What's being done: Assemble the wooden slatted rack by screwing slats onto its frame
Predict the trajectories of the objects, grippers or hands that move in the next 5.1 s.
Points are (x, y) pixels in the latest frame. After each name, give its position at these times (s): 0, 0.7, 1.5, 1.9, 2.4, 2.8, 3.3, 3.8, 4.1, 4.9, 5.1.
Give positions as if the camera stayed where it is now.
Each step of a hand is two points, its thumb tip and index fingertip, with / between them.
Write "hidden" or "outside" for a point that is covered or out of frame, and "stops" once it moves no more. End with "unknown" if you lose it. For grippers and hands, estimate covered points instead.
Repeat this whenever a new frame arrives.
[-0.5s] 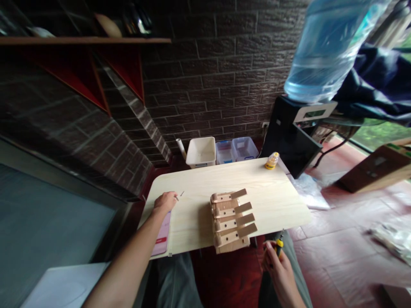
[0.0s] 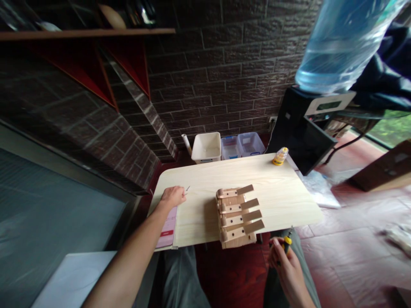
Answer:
yellow and black screwdriver: (288, 245) (290, 248) (288, 250) (280, 246) (282, 238) (288, 237) (295, 236) (277, 239) (276, 247) (290, 270) (290, 257)
wooden slat with angled end: (243, 231) (243, 231) (244, 230) (245, 231) (248, 230) (253, 227) (259, 222) (242, 227) (242, 224) (246, 246) (247, 238)
left hand: (183, 197)/(183, 196) (244, 251)/(241, 247) (229, 257)/(219, 241) (230, 252)/(226, 240) (230, 253)/(226, 239) (234, 256)/(228, 244) (231, 251)/(224, 236) (227, 248)/(222, 232) (225, 244)/(221, 230) (225, 265)/(226, 251) (228, 253)/(226, 240)

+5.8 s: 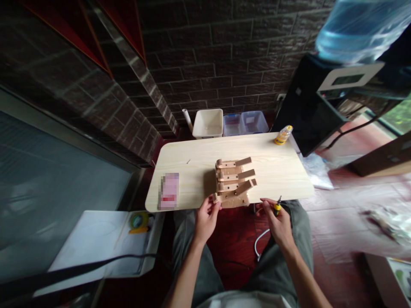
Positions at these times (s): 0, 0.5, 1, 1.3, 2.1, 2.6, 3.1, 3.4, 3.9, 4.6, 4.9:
yellow and black screwdriver: (277, 208) (276, 206) (274, 204) (274, 202) (275, 221) (279, 229) (286, 223) (286, 208) (279, 206) (278, 220) (279, 215)
wooden slat with angled end: (234, 192) (237, 195) (239, 194) (239, 191) (238, 204) (240, 210) (239, 201) (236, 193) (239, 195) (241, 207) (241, 202)
left hand: (219, 204)/(217, 197) (220, 204)/(218, 196) (220, 204)/(220, 193) (218, 204)/(220, 193) (220, 214)/(219, 203) (220, 218)/(219, 208) (222, 207)/(220, 200) (220, 203)/(218, 196) (224, 203)/(221, 195) (225, 221)/(223, 210) (223, 213)/(222, 202)
right hand: (265, 205)/(261, 201) (264, 203)/(259, 203) (262, 199)/(258, 197) (263, 199)/(259, 196) (264, 218)/(260, 207) (267, 225)/(262, 212) (273, 217)/(267, 205) (272, 205)/(264, 199) (268, 202)/(264, 192) (267, 216)/(264, 205) (267, 210)/(264, 199)

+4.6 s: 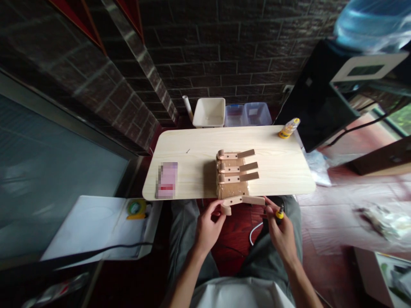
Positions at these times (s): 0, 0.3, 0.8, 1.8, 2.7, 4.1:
yellow and black screwdriver: (281, 215) (282, 210) (289, 211) (287, 219) (283, 218) (279, 216)
wooden slat with angled end: (242, 200) (243, 195) (239, 187) (243, 191) (243, 200) (241, 199)
left hand: (225, 213)/(224, 202) (224, 205)/(222, 194) (221, 197)/(218, 189) (226, 198)/(224, 190) (221, 205)/(222, 197) (220, 206)/(221, 197)
right hand: (269, 211)/(266, 199) (270, 204)/(267, 193) (276, 206)/(271, 206) (275, 215)/(270, 214) (272, 213)/(267, 214) (269, 212)/(265, 213)

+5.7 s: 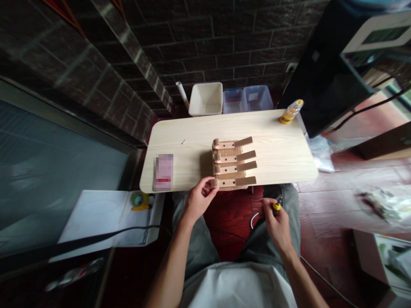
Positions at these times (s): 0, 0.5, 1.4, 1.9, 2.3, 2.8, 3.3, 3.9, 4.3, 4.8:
yellow and black screwdriver: (277, 207) (278, 208) (277, 207) (276, 208) (275, 207) (269, 206) (242, 188) (260, 178) (260, 183) (256, 196)
right hand: (267, 203)/(262, 204) (267, 203)/(263, 205) (266, 203)/(262, 205) (264, 204)/(261, 205) (264, 204)/(260, 205) (257, 203)/(253, 201) (233, 189)/(232, 184) (247, 178)/(247, 176) (248, 182)/(248, 180) (245, 194)/(244, 192)

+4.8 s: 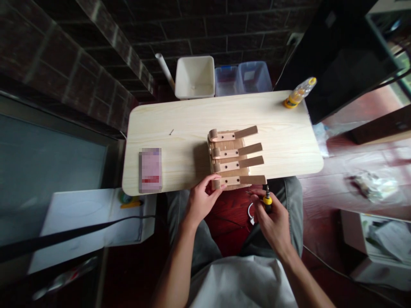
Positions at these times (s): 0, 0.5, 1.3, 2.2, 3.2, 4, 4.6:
yellow and black screwdriver: (267, 201) (264, 200) (262, 199) (231, 187) (228, 189) (230, 190) (232, 188)
wooden slat with angled end: (239, 181) (239, 180) (237, 180) (237, 182) (236, 186) (237, 185) (239, 189)
left hand: (223, 187)/(220, 179) (224, 186)/(220, 179) (222, 186)/(218, 179) (216, 190)/(217, 179) (217, 192)/(218, 182) (219, 192)/(221, 181) (214, 203)/(209, 196)
right hand: (255, 199)/(252, 195) (252, 198)/(249, 194) (249, 198)/(246, 195) (226, 189)/(224, 190) (221, 192)/(225, 195) (223, 193)/(225, 193) (225, 193)/(226, 192)

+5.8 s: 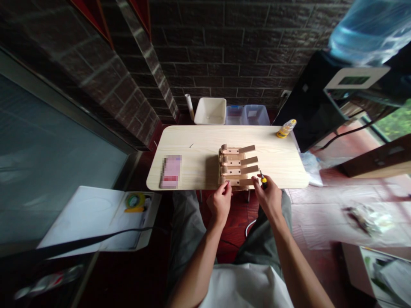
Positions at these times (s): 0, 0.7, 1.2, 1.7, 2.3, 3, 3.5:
yellow and black screwdriver: (264, 181) (266, 179) (235, 178) (234, 178) (233, 178) (271, 189) (271, 195)
wooden slat with angled end: (239, 182) (239, 182) (230, 181) (239, 181) (238, 181) (241, 188) (242, 186)
left hand: (229, 186)/(227, 183) (229, 187)/(227, 184) (231, 187)/(228, 185) (231, 187)/(228, 185) (224, 187)/(218, 178) (222, 194)/(221, 187) (222, 192)/(222, 184)
right hand: (255, 179)/(257, 178) (258, 177)/(259, 176) (232, 180)/(234, 184) (231, 181)/(233, 185) (229, 180)/(231, 184) (264, 186)/(261, 187) (262, 191)/(260, 189)

